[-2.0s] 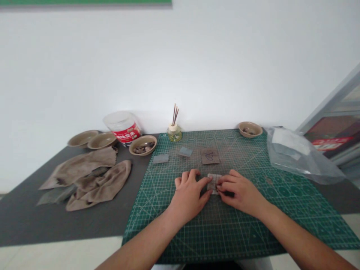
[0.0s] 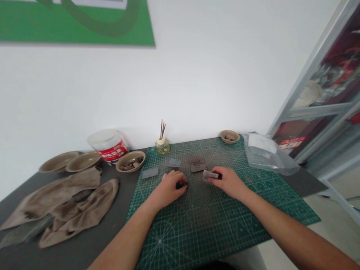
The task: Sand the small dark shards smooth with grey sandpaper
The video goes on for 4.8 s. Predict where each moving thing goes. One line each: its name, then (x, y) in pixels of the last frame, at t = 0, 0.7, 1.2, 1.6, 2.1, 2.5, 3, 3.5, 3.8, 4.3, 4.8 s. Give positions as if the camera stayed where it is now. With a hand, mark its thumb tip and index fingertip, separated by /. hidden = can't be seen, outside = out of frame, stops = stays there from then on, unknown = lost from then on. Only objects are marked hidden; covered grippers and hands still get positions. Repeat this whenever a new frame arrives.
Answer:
worn brown-grey sandpaper piece: (210, 176) (227, 162) (233, 160) stops
folded sandpaper with pale grey backing: (197, 164) (197, 164) (197, 164) (196, 164) (205, 164) (206, 159) (199, 166) (202, 166) (197, 173) (198, 174) (201, 164)
small dark shard: (183, 184) (184, 181) (182, 178) (181, 175) (183, 170) (192, 165) (192, 168) (193, 166) (188, 169) (190, 166) (190, 164)
left hand: (185, 187)/(186, 186) (185, 185)/(186, 184) (184, 180)/(182, 180) (182, 177)/(181, 178) (184, 172)/(183, 173) (193, 167)/(193, 168) (194, 171)/(194, 172) (194, 170)/(193, 170) (192, 171)/(189, 173) (192, 168)/(190, 171) (191, 167)/(188, 168)
right hand: (211, 180)/(211, 179) (229, 165)/(226, 161) (234, 163)/(232, 160) (202, 173)/(198, 162) (206, 168)/(205, 164) (206, 164)/(207, 163) (198, 168)/(195, 165) (198, 170)/(196, 163) (200, 175)/(190, 163) (205, 177)/(191, 162) (202, 166)/(194, 157)

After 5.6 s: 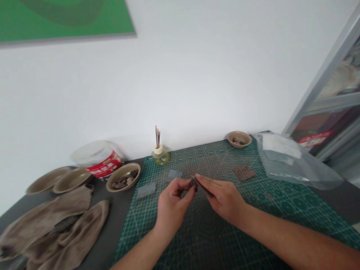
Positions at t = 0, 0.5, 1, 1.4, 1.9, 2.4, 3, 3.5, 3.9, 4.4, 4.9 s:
folded sandpaper with pale grey backing: (204, 187) (206, 182) (207, 186) (202, 197) (203, 192) (209, 184) (206, 195) (207, 180) (212, 182) (206, 183) (207, 185)
small dark shard: (192, 182) (190, 181) (194, 181) (192, 188) (193, 186) (194, 185) (194, 185) (192, 184) (191, 183) (194, 186) (198, 187)
left hand: (194, 188)/(193, 189) (192, 185)/(186, 181) (196, 188)/(193, 188) (194, 191)/(193, 195) (196, 191)/(193, 194) (195, 191)/(191, 191) (196, 191)/(191, 196) (194, 190)/(186, 191) (194, 187)/(190, 184) (197, 190)/(196, 187) (197, 192)/(198, 189)
right hand: (208, 193)/(194, 176) (209, 186)/(197, 173) (210, 189)/(197, 175) (213, 198)/(195, 181) (211, 197)/(195, 180) (211, 188)/(200, 172) (214, 202)/(195, 183) (207, 183)/(209, 180) (211, 187)/(210, 184) (204, 189)/(204, 183) (204, 186)/(204, 183)

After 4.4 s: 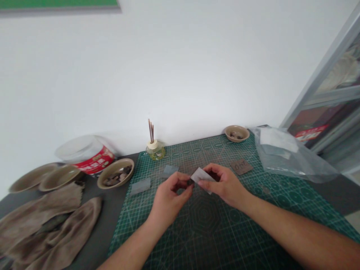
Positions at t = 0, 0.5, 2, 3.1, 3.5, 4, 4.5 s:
folded sandpaper with pale grey backing: (202, 178) (203, 181) (202, 169) (200, 170) (200, 171) (200, 172) (210, 163)
left hand: (193, 187)/(192, 183) (193, 188)/(194, 185) (194, 184)/(196, 180) (194, 189)/(194, 194) (193, 189)/(194, 192) (193, 189)/(195, 191) (191, 185)/(190, 181)
right hand: (200, 185)/(200, 178) (200, 183)/(200, 179) (202, 179)/(200, 174) (200, 180)/(197, 185) (200, 182)/(198, 185) (199, 181)/(197, 183) (205, 175)/(208, 160)

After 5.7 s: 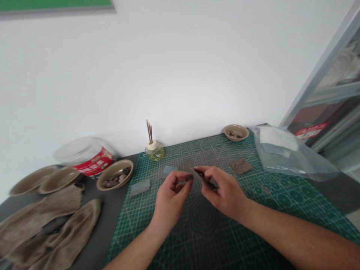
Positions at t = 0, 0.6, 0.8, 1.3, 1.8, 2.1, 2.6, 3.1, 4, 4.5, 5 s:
folded sandpaper with pale grey backing: (204, 179) (195, 191) (197, 191) (195, 192) (203, 177) (202, 174) (205, 183) (196, 196) (197, 193) (197, 194) (201, 180)
small dark shard: (190, 178) (186, 185) (187, 184) (185, 185) (188, 179) (190, 177) (194, 181) (185, 184) (186, 183) (185, 184) (185, 180)
left hand: (192, 182)/(190, 180) (192, 185)/(188, 189) (192, 186)/(188, 188) (190, 185)/(188, 186) (189, 184)/(184, 179) (192, 184)/(188, 176) (195, 188)/(193, 184) (190, 185)/(187, 187) (190, 185)/(187, 184) (190, 185)/(185, 188) (188, 186)/(182, 184)
right hand: (204, 188)/(201, 185) (205, 194)/(188, 176) (206, 194)/(188, 175) (205, 194)/(188, 176) (207, 180)/(195, 168) (207, 177)/(197, 164) (204, 188)/(193, 173) (206, 194)/(188, 179) (207, 195)/(189, 176) (208, 198)/(190, 177) (206, 186)/(193, 169)

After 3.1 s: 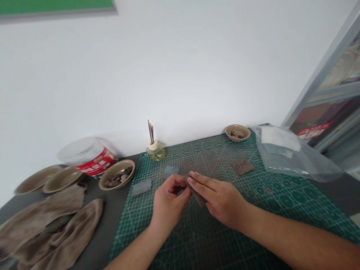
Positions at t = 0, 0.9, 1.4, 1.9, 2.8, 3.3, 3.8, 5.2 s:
folded sandpaper with pale grey backing: (197, 196) (198, 194) (199, 194) (202, 180) (207, 183) (211, 181) (202, 180) (210, 163)
small dark shard: (186, 184) (188, 183) (187, 184) (187, 181) (190, 180) (190, 181) (193, 184) (197, 186)
left hand: (192, 186)/(188, 187) (191, 185)/(188, 184) (191, 185)/(187, 188) (189, 186)/(184, 184) (195, 186)/(191, 181) (195, 187)/(189, 180) (198, 192)/(194, 183) (201, 193)/(196, 184)
right hand: (208, 194)/(190, 180) (209, 195)/(191, 176) (209, 198)/(191, 177) (207, 186)/(194, 169) (204, 193)/(209, 189) (208, 191)/(212, 185) (203, 188)/(201, 186) (209, 169)/(212, 160)

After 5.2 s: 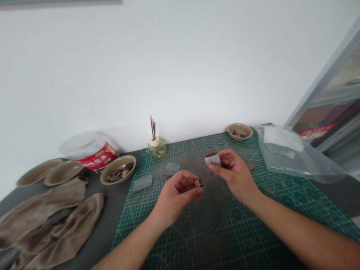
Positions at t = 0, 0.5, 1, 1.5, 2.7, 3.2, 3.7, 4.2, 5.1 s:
folded sandpaper with pale grey backing: (212, 160) (207, 181) (209, 179) (209, 178) (205, 177) (204, 188) (211, 196) (210, 194) (208, 191)
small dark shard: (199, 183) (196, 181) (197, 185) (190, 177) (193, 178) (185, 178) (200, 186) (205, 187) (213, 188)
left hand: (203, 190)/(197, 182) (198, 190)/(197, 181) (198, 194)/(198, 191) (194, 185)/(189, 181) (195, 186)/(190, 178) (190, 183)/(187, 177) (200, 193)/(199, 187) (205, 201)/(213, 183) (201, 195)/(204, 188)
right hand: (211, 167)/(214, 158) (206, 177)/(207, 176) (204, 178)/(206, 178) (206, 176)/(209, 165) (205, 184)/(202, 168) (206, 186)/(211, 184) (206, 191)/(201, 181) (218, 190)/(209, 181) (214, 194)/(213, 195)

